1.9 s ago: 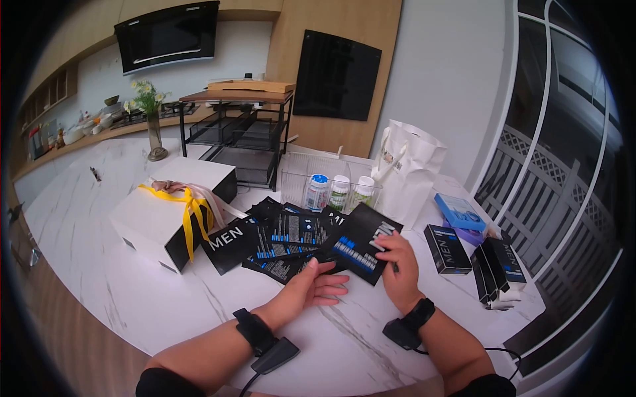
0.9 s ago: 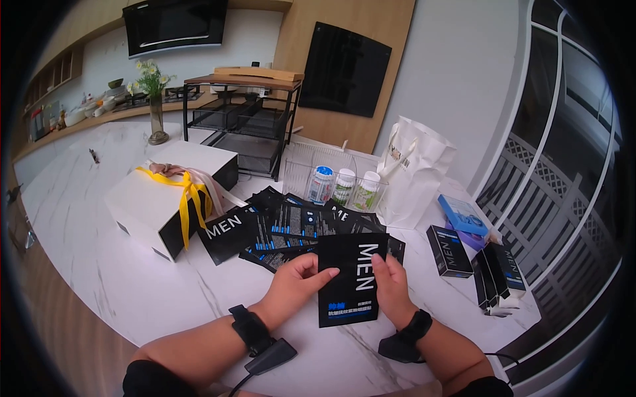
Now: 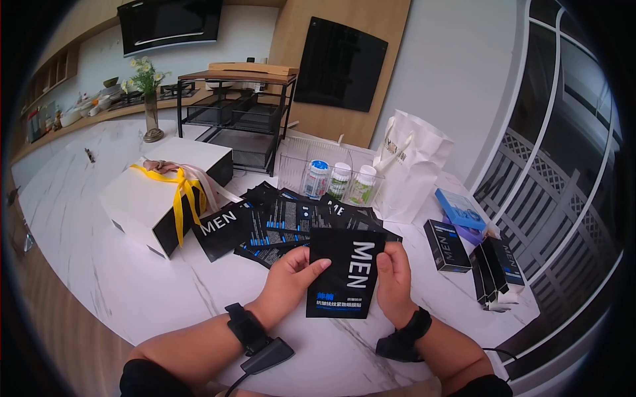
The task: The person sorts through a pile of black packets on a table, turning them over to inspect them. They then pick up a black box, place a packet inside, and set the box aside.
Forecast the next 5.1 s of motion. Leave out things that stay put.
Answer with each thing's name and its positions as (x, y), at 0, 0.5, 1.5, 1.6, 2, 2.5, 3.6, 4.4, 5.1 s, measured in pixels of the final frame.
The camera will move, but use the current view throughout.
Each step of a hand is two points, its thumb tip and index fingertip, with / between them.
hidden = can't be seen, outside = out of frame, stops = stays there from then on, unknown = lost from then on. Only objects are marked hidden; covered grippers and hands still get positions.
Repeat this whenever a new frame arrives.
black MEN face mask packet: (344, 273) (337, 261) (348, 236) (343, 242) (346, 250) (360, 230) (337, 285) (334, 299) (338, 294)
left hand: (326, 261)/(325, 264) (326, 264)/(326, 261) (325, 260)/(321, 265) (324, 261)/(318, 269) (327, 263)/(321, 268) (333, 267)/(325, 270) (301, 241)/(328, 256) (329, 268)/(334, 263) (330, 267)/(333, 263)
right hand: (374, 258)/(374, 258) (351, 274)/(355, 264) (355, 262)/(349, 259) (352, 268)/(348, 263) (353, 271)/(350, 264) (367, 253)/(361, 249) (357, 269)/(356, 254) (351, 270)/(349, 267) (358, 264)/(351, 261)

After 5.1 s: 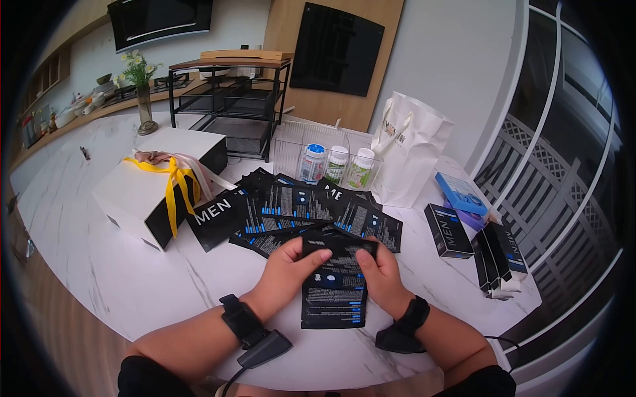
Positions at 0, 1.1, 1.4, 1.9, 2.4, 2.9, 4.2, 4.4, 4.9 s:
black MEN face mask packet: (336, 282) (341, 261) (350, 248) (346, 239) (325, 239) (358, 218) (325, 327) (322, 339) (322, 339)
black MEN face mask packet: (370, 224) (370, 224) (370, 224) (370, 224) (370, 224) (370, 224) (370, 224) (370, 224) (329, 235)
left hand: (327, 254)/(330, 250) (327, 253)/(331, 251) (329, 258)/(328, 259) (331, 258)/(330, 258) (316, 252)/(319, 247) (325, 260)/(325, 254) (331, 301)/(331, 282) (328, 305)/(330, 288) (331, 307)/(340, 296)
right hand: (356, 250)/(349, 247) (354, 253)/(353, 236) (369, 238)/(364, 224) (363, 244)/(355, 241) (350, 281)/(352, 268) (378, 242)/(373, 234) (359, 243)/(362, 224) (359, 243)/(368, 218) (360, 240)/(361, 226)

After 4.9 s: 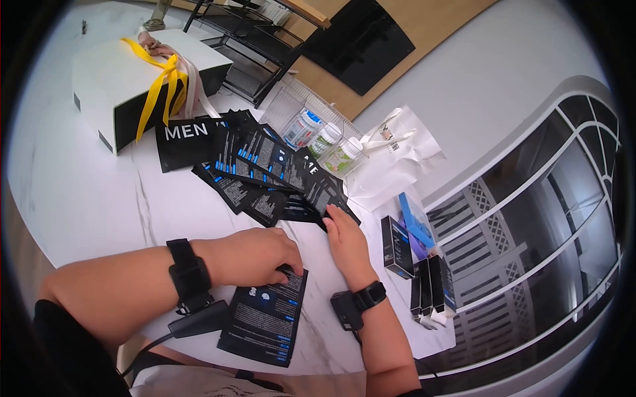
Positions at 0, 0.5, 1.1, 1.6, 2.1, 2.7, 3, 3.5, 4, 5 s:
black MEN face mask packet: (329, 203) (395, 200) (324, 256) (327, 277) (336, 281) (332, 248) (338, 251) (342, 245) (344, 221) (359, 213)
left hand: (284, 282)/(296, 273) (295, 266)/(308, 242) (316, 236)/(313, 232) (317, 249)/(315, 248) (320, 254)/(317, 250) (315, 252)/(314, 246) (322, 266)/(328, 253) (318, 256)/(323, 247) (312, 250)/(310, 246) (312, 246)/(304, 244)
right hand: (327, 222)/(331, 209) (397, 217)/(404, 207) (359, 236)/(347, 231) (350, 246)/(342, 246) (359, 254)/(357, 260) (350, 259)/(348, 247) (356, 258)/(355, 247) (361, 260)/(358, 248) (353, 265)/(346, 253) (347, 265)/(340, 259)

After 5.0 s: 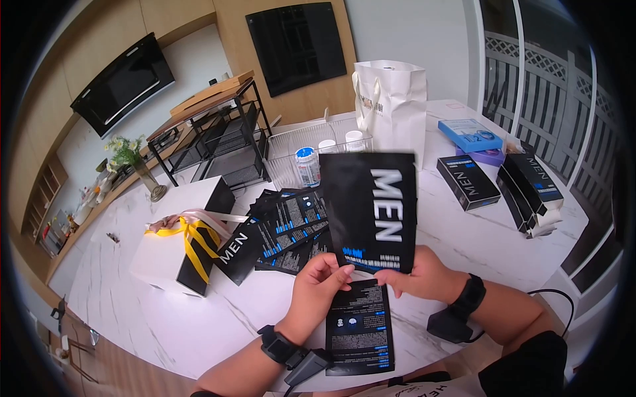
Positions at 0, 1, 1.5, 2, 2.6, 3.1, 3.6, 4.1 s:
black MEN face mask packet: (370, 213) (374, 290) (373, 283) (375, 293) (367, 277) (370, 265) (363, 260) (362, 251)
left hand: (351, 269)/(345, 271) (325, 254)/(360, 262) (356, 270)/(360, 265) (362, 279)/(364, 270) (352, 268)/(355, 259) (357, 272)/(358, 267) (349, 266)/(351, 254) (351, 271)/(347, 260)
right hand: (382, 269)/(380, 264) (392, 250)/(374, 240) (397, 230)/(385, 224) (381, 258)/(379, 255) (374, 265)/(374, 259) (380, 252)/(377, 247) (380, 258)/(374, 253) (381, 261)/(373, 253)

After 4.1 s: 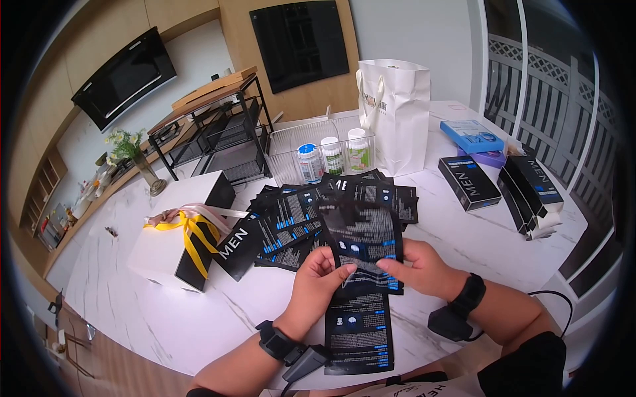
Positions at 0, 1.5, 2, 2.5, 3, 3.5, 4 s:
black MEN face mask packet: (364, 248) (376, 230) (365, 245) (359, 312) (359, 325) (360, 349) (360, 349)
left hand: (353, 268)/(349, 257) (373, 290)/(375, 272) (310, 244)/(329, 238) (345, 268)/(344, 254) (360, 293)/(364, 273) (362, 298)/(366, 277) (362, 293)/(365, 278)
right hand: (383, 258)/(375, 250) (397, 242)/(391, 225) (389, 252)/(380, 251) (378, 271)/(393, 280) (388, 250)/(388, 229) (393, 240)/(393, 214) (401, 223)/(401, 216)

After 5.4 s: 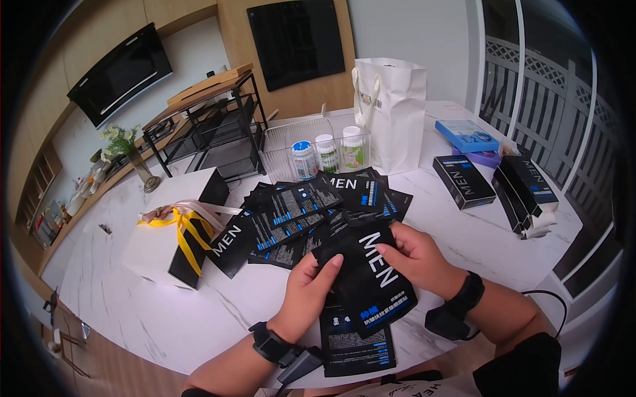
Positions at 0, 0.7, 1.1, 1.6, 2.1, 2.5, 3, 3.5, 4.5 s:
black MEN face mask packet: (366, 276) (371, 290) (372, 279) (365, 268) (364, 263) (359, 252) (362, 247) (364, 245) (360, 238)
left hand: (342, 260)/(347, 251) (347, 262)/(353, 258) (347, 261)/(353, 258) (355, 268)/(356, 261) (350, 270)/(352, 254) (344, 262)/(344, 247) (355, 270)/(354, 261) (352, 265)/(352, 254) (352, 268)/(351, 263)
right hand: (380, 248)/(382, 249) (381, 261)/(394, 265) (385, 242)/(395, 251) (379, 252)/(380, 243) (382, 257)/(380, 245) (380, 258)/(374, 246) (381, 252)/(379, 244) (382, 252)/(377, 242) (381, 262)/(375, 245)

